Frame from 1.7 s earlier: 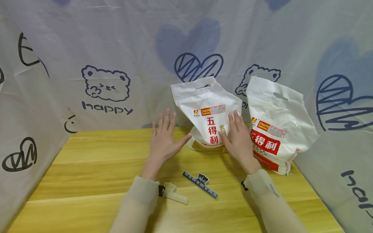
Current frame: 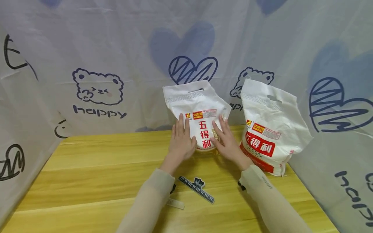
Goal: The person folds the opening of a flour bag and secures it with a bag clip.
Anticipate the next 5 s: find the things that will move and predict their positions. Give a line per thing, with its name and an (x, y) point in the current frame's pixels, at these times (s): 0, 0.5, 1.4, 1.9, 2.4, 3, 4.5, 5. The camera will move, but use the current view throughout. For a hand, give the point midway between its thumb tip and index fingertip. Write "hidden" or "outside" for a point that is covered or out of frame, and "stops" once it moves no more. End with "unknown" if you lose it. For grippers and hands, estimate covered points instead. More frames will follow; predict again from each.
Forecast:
white flour bag with gold base: (199, 119) (183, 120) (148, 124) (134, 126) (119, 129) (116, 130) (121, 131) (122, 131)
left hand: (190, 126) (174, 128) (141, 133) unknown
right hand: (210, 129) (194, 130) (164, 134) unknown

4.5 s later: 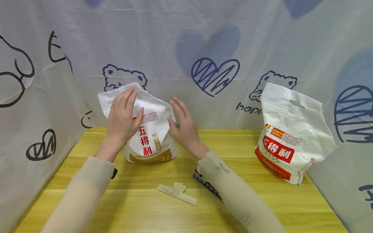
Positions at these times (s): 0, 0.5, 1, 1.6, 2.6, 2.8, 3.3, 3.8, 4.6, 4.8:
left hand: (141, 100) (147, 91) (147, 94) (145, 97) (141, 103) (141, 104) (138, 109) (138, 108) (140, 101) (140, 102)
right hand: (169, 110) (169, 104) (167, 105) (165, 108) (165, 111) (166, 111) (164, 116) (160, 117) (162, 114) (163, 114)

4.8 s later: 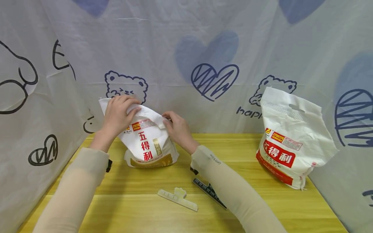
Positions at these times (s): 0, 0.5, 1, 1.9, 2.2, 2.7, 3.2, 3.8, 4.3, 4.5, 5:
right hand: (164, 118) (164, 120) (165, 120) (173, 125) (175, 134) (175, 151) (172, 169) (174, 185) (175, 186) (175, 185) (175, 182)

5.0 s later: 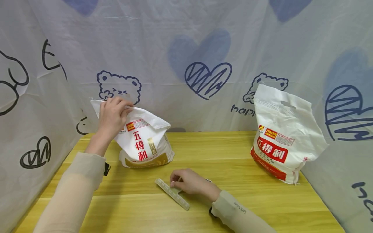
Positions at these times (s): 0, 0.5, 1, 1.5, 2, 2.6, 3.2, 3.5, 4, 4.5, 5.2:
cream bag clip: (173, 194) (171, 187) (170, 178) (172, 159) (173, 145) (170, 129) (163, 116) (160, 110) (155, 107) (153, 107) (151, 108)
right hand: (170, 181) (171, 175) (172, 168) (176, 152) (177, 139) (175, 124) (169, 112) (166, 107) (161, 104) (157, 105) (156, 105)

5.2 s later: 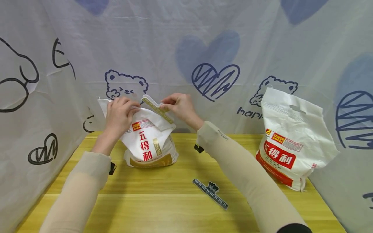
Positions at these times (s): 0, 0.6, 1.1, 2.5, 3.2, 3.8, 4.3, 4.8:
cream bag clip: (159, 109) (156, 117) (156, 118) (161, 117) stops
left hand: (140, 108) (139, 108) (137, 107) (145, 103) (172, 115) (197, 123) (218, 127) (239, 124)
right hand: (162, 106) (158, 111) (156, 113) (179, 111) (214, 126) (250, 130) (283, 139) (308, 148)

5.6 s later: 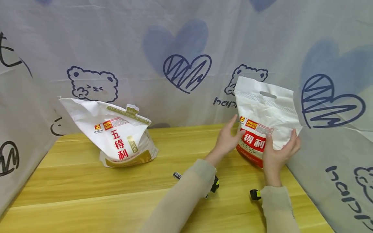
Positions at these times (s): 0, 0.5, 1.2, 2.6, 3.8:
white flour bag with red label: (265, 124) (263, 123) (256, 123) (201, 118) (183, 117)
left hand: (236, 121) (239, 123) (234, 128) (188, 129) (171, 130)
right hand: (275, 131) (273, 131) (271, 130) (218, 119) (202, 116)

